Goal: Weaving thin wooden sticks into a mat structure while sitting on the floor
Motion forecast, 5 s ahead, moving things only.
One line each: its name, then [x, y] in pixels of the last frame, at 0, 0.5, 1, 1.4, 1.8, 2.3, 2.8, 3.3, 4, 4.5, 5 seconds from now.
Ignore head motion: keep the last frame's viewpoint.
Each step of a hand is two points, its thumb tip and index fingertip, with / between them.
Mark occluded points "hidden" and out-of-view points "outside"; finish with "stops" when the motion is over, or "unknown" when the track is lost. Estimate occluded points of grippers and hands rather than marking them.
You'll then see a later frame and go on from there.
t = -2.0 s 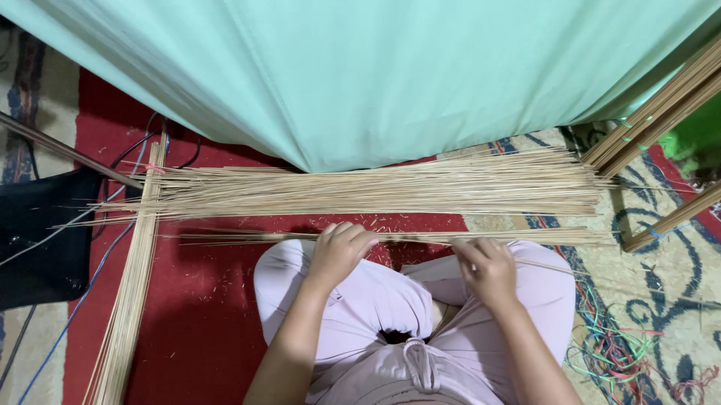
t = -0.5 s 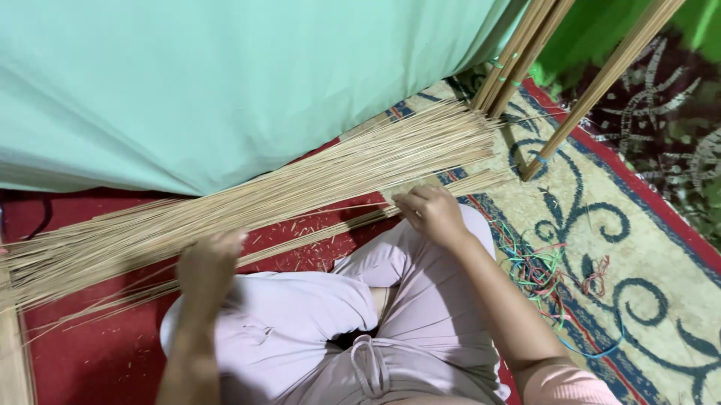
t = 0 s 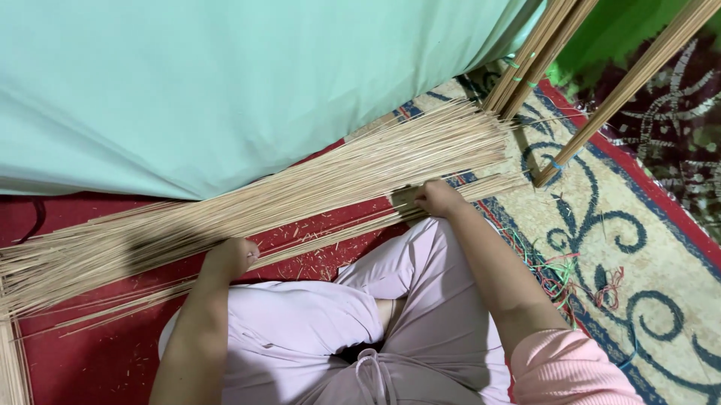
thin wooden stick: hidden hidden hidden hidden [286, 217] [279, 236] [247, 273] [234, 272] [254, 285] [287, 273] [356, 278]
left hand: [254, 258]/[256, 258] [258, 265]/[254, 257] [276, 265]/[263, 254] [277, 237]/[275, 226] [280, 233]/[275, 219] [286, 250]/[276, 252] [244, 278]/[238, 275] [258, 268]/[256, 266] [317, 269]/[315, 267] [215, 294]/[219, 300] [340, 284]/[339, 283]
right hand: [413, 204]/[413, 200] [416, 214]/[414, 206] [400, 220]/[405, 207] [401, 202]/[398, 194] [401, 186]/[400, 182] [394, 207]/[389, 197] [413, 223]/[413, 214] [424, 219]/[427, 209] [360, 252]/[351, 250] [445, 220]/[441, 217] [385, 271]/[372, 267]

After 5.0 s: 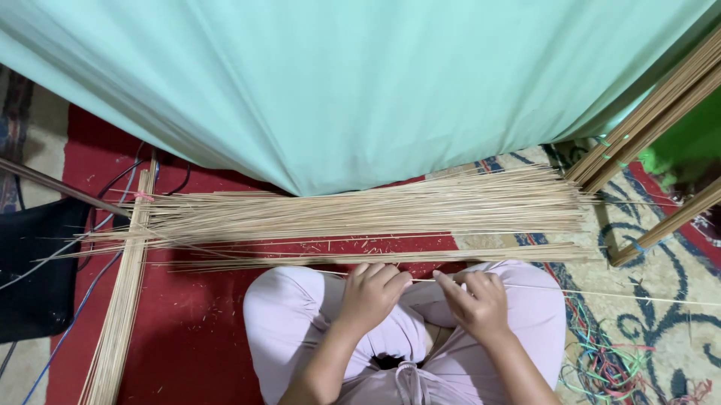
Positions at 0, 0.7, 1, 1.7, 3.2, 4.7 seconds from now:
thin wooden stick: [422, 280] [422, 261] [428, 275] [402, 287] [403, 288] [391, 301]
left hand: [409, 280]/[408, 280] [334, 271]/[334, 266] [352, 276]/[353, 268] [415, 288]/[400, 283] [390, 285]/[388, 282] [387, 309]/[380, 299]
right hand: [448, 284]/[437, 276] [506, 269]/[498, 266] [472, 274]/[464, 271] [450, 288]/[437, 278] [446, 288]/[442, 279] [403, 300]/[391, 287]

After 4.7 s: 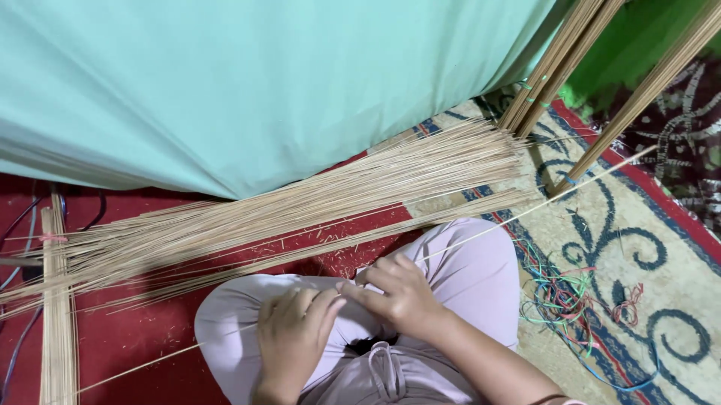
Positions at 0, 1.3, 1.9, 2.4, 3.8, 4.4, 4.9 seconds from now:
thin wooden stick: [344, 294] [201, 319] [187, 329] stops
left hand: [343, 302]/[333, 293] [239, 304]/[233, 311] [302, 300]/[295, 292] [301, 299]/[294, 293] stops
right hand: [354, 291]/[339, 281] [457, 243]/[465, 234] [442, 274]/[440, 265] [445, 273]/[435, 265] [436, 273]/[437, 267] [447, 265]/[445, 253] [423, 267]/[419, 253]

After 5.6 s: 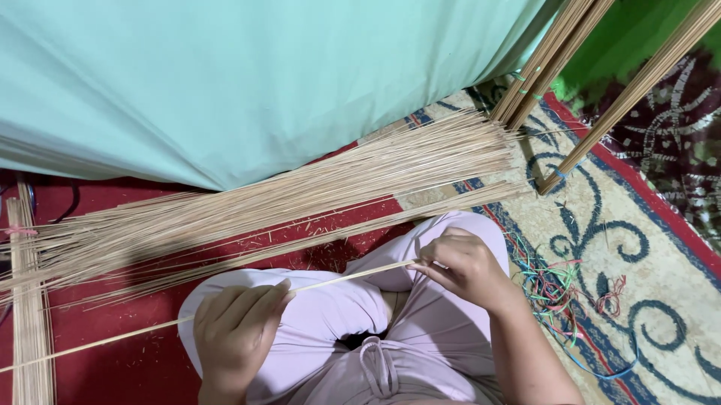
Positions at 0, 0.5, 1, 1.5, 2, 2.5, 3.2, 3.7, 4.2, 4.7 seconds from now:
thin wooden stick: [169, 324] [167, 324] [160, 328] [158, 329] [155, 325] [151, 326] [171, 310] [189, 247] [294, 233] [310, 239]
left hand: [290, 291]/[288, 288] [290, 291]/[288, 287] [286, 291]/[280, 287] [284, 291]/[278, 287] [283, 297]/[276, 291] [280, 296]/[275, 294] [291, 270]/[289, 269] [273, 233]/[271, 228] [285, 235]/[285, 232] [138, 267]/[137, 285]
right hand: [412, 269]/[426, 266] [417, 271]/[428, 260] [427, 257]/[427, 257] [417, 275]/[420, 260] [413, 279]/[415, 272] [415, 282]/[410, 274] [415, 239]/[400, 237] [449, 198]/[442, 195] [409, 216]/[403, 212] [509, 205]/[504, 198]

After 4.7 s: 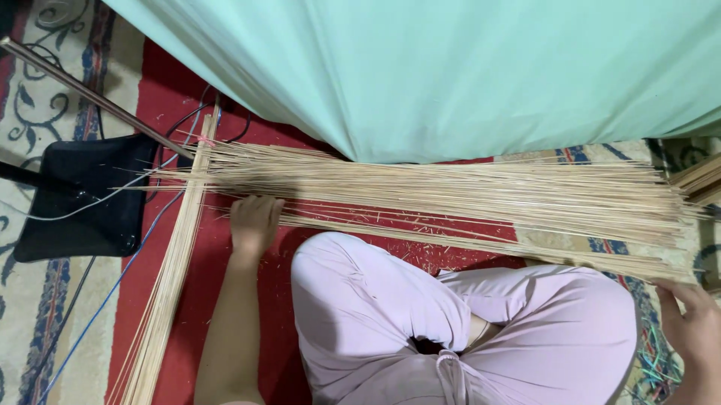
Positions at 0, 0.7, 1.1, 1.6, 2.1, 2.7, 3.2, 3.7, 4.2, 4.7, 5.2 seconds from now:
thin wooden stick: [422, 235] [441, 237] hidden hidden hidden hidden hidden hidden hidden hidden hidden
thin wooden stick: hidden hidden hidden hidden hidden hidden [408, 210] [420, 220] [423, 259] [422, 270] [419, 268]
small loose bunch of wooden sticks: [439, 240] [442, 237] [427, 235] [425, 235] [435, 235] [440, 239] stops
left hand: [281, 202]/[273, 216] [400, 231]/[391, 231] [388, 245]/[392, 230] [383, 234]/[384, 233] [408, 240]/[400, 233] [395, 211]/[395, 211] [395, 213]/[392, 210] [397, 221]/[393, 216] [455, 266]/[441, 259] [514, 289]/[494, 278] [529, 291]/[502, 284]
right hand: [660, 287]/[656, 277] [526, 243]/[519, 238] [503, 258]/[503, 240] [496, 257]/[492, 241] [504, 252]/[505, 248] [503, 233]/[497, 222] [503, 221]/[501, 216] [512, 237]/[514, 228] [559, 277]/[555, 263] [558, 300]/[559, 288] [552, 298]/[553, 287]

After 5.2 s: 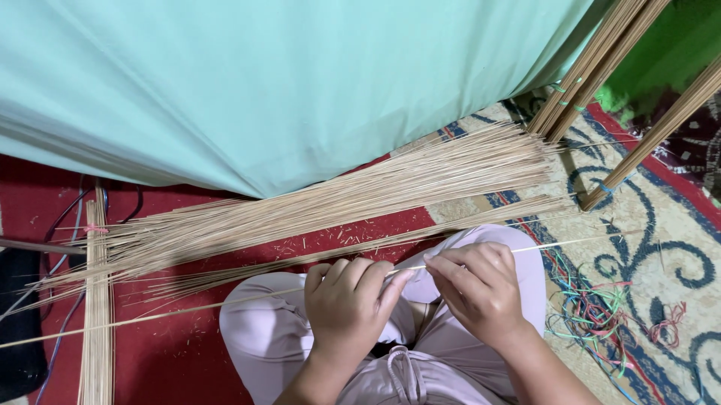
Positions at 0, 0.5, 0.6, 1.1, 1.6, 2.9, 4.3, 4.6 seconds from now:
thin wooden stick: [310, 288] [308, 290] [307, 290] [306, 292] [305, 295] [305, 300] [298, 297] [299, 300]
left hand: [411, 270]/[389, 273] [403, 272]/[390, 284] [398, 273]/[390, 285] [416, 279]/[391, 280] [403, 279]/[391, 276] [383, 287]/[392, 289] [400, 278]/[390, 277] [381, 283]/[382, 286]
right hand: [433, 269]/[427, 260] [421, 274]/[418, 265] [421, 275]/[417, 266] [437, 271]/[446, 260] [435, 272]/[445, 262] [424, 276]/[435, 273] stops

